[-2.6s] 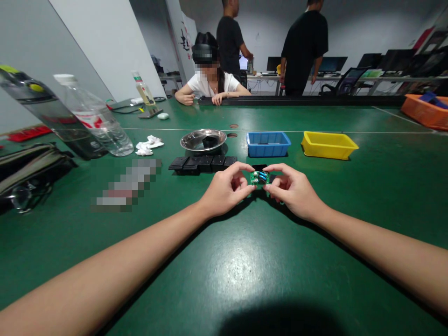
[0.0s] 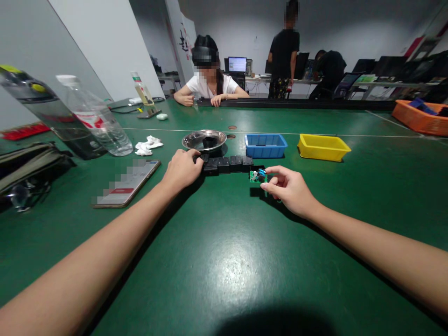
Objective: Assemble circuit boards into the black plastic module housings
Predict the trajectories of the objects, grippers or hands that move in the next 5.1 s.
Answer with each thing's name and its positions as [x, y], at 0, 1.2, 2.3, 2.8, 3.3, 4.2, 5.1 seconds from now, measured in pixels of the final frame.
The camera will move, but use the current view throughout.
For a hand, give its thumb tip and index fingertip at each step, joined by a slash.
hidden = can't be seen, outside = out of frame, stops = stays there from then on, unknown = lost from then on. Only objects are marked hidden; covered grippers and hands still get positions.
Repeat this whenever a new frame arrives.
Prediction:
left hand: [199, 159]/[201, 156] [223, 171]/[229, 160] [256, 189]/[257, 176] [254, 186]/[256, 174] stops

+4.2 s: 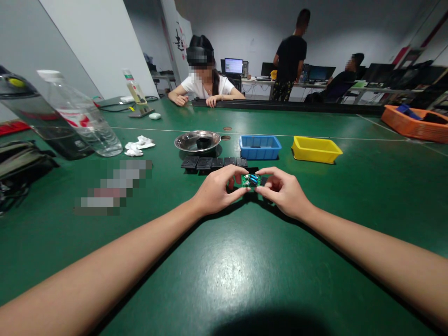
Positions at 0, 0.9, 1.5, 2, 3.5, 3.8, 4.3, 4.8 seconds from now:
right hand: [255, 190]/[254, 177] [257, 190]/[256, 176] [257, 189]/[257, 176] [255, 191]/[250, 176] [256, 188]/[257, 190] [256, 186]/[257, 184] [254, 192]/[253, 176] [256, 188]/[255, 174]

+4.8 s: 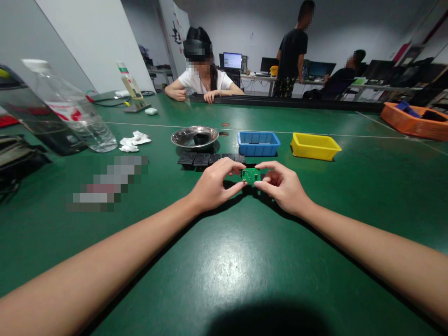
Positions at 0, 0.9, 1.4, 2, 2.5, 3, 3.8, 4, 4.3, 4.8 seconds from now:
small green circuit board: [251, 175] [251, 176] [251, 176] [250, 178] [248, 190] [249, 189] [248, 180] stops
left hand: [245, 182]/[245, 172] [245, 184]/[246, 172] [244, 184]/[245, 172] [249, 190]/[239, 181] [252, 197]/[234, 194] [251, 195]/[251, 180] [249, 188]/[246, 178] stops

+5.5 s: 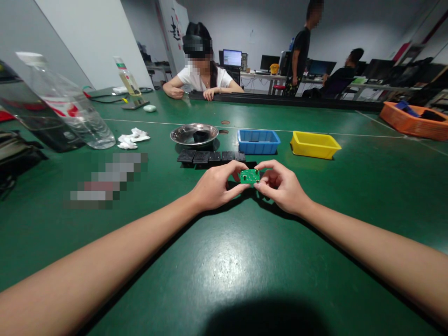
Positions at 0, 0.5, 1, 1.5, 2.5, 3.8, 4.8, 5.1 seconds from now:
left hand: [248, 186]/[248, 173] [246, 185]/[246, 176] [244, 184]/[245, 179] [244, 183]/[244, 180] [243, 183]/[243, 180] [243, 177]/[244, 179] [247, 175]/[243, 179] [247, 175]/[242, 179]

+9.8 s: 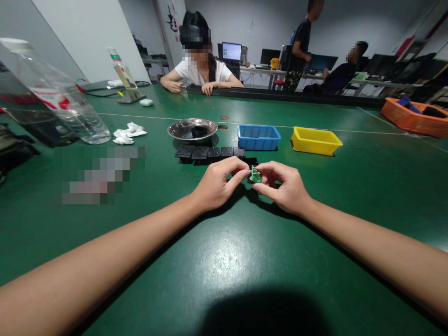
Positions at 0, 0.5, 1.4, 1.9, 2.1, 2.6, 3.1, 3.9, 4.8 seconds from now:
left hand: [250, 172]/[248, 178] [249, 175]/[246, 180] [245, 171]/[246, 176] [252, 175]/[251, 177] [254, 177]/[251, 177] [255, 178]/[250, 179] [254, 180]/[251, 179] stops

